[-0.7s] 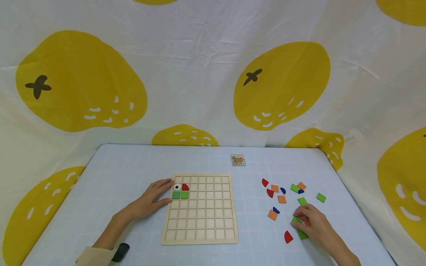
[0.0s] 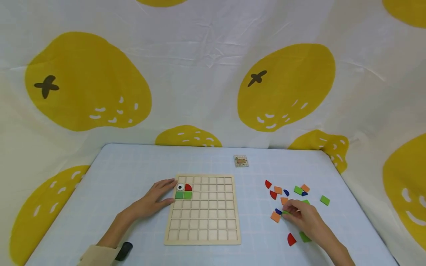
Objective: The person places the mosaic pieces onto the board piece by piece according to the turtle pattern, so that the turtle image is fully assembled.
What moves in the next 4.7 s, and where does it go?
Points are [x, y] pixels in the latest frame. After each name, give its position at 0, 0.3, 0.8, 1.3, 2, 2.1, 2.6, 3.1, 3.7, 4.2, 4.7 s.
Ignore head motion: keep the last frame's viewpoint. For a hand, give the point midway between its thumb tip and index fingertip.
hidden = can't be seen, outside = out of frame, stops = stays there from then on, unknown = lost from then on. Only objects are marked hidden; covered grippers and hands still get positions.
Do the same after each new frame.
green square tile: [286, 213] [273, 206] [257, 197] [241, 193] [221, 190] [218, 190] [202, 192] [190, 198] [186, 204] stops
right hand: [283, 216] [274, 207] [257, 198] [241, 195] [221, 192] [217, 192] [201, 193] [189, 199] [186, 205] [195, 200] [214, 198]

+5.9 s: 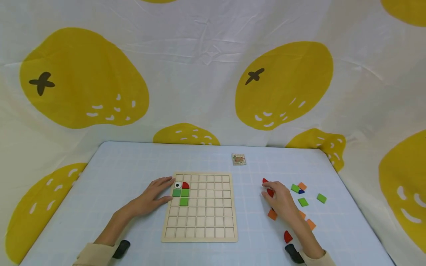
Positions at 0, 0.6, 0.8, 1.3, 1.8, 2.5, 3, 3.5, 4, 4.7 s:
red quarter-circle tile: [270, 193] [270, 192] [270, 193] [269, 194] [262, 191] [241, 187] [221, 188] [204, 192] [191, 202] [182, 211]
right hand: [262, 191] [268, 196] [267, 195] [266, 195] [259, 194] [238, 190] [219, 191] [202, 195] [188, 203] [179, 212]

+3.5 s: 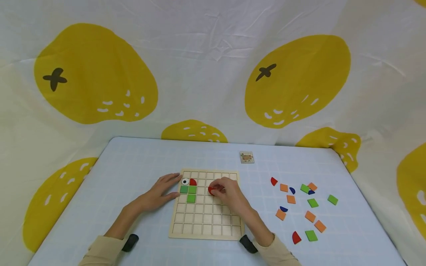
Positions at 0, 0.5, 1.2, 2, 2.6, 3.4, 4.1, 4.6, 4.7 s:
red quarter-circle tile: [212, 190] [199, 199] [190, 208] stops
right hand: [210, 192] [195, 200] [187, 208] [188, 209] [189, 207] [217, 195] [244, 190] [263, 184] [267, 184]

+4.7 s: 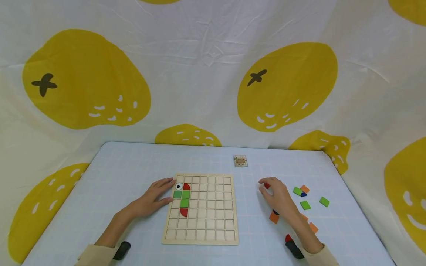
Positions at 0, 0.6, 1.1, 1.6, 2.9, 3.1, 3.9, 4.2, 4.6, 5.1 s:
orange square tile: [277, 191] [277, 191] [278, 191] [270, 189] [230, 187] [223, 188] [200, 198] [195, 201] stops
right hand: [260, 187] [273, 191] [274, 194] [266, 191] [228, 188] [221, 190] [199, 199] [193, 202] [192, 205] [196, 204]

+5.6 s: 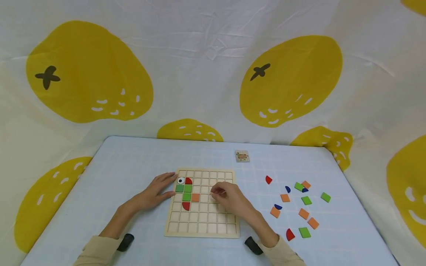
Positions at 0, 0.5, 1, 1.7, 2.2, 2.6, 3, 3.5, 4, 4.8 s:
orange square tile: [275, 212] [275, 212] hidden hidden [276, 213] [271, 209] [261, 203] [248, 197] [233, 194] [208, 196]
right hand: [210, 197] [227, 197] [246, 199] [267, 208] [271, 213] [267, 210] [258, 203] [246, 198] [231, 196] [207, 197]

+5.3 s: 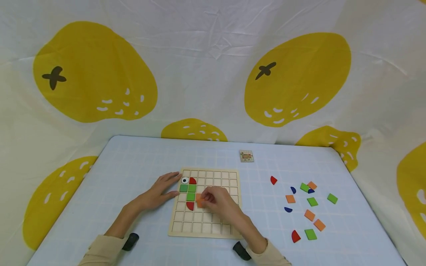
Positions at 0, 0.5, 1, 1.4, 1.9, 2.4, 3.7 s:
right hand: [199, 204] [198, 207] [208, 202] [223, 199] [240, 195] [260, 193] [283, 202]

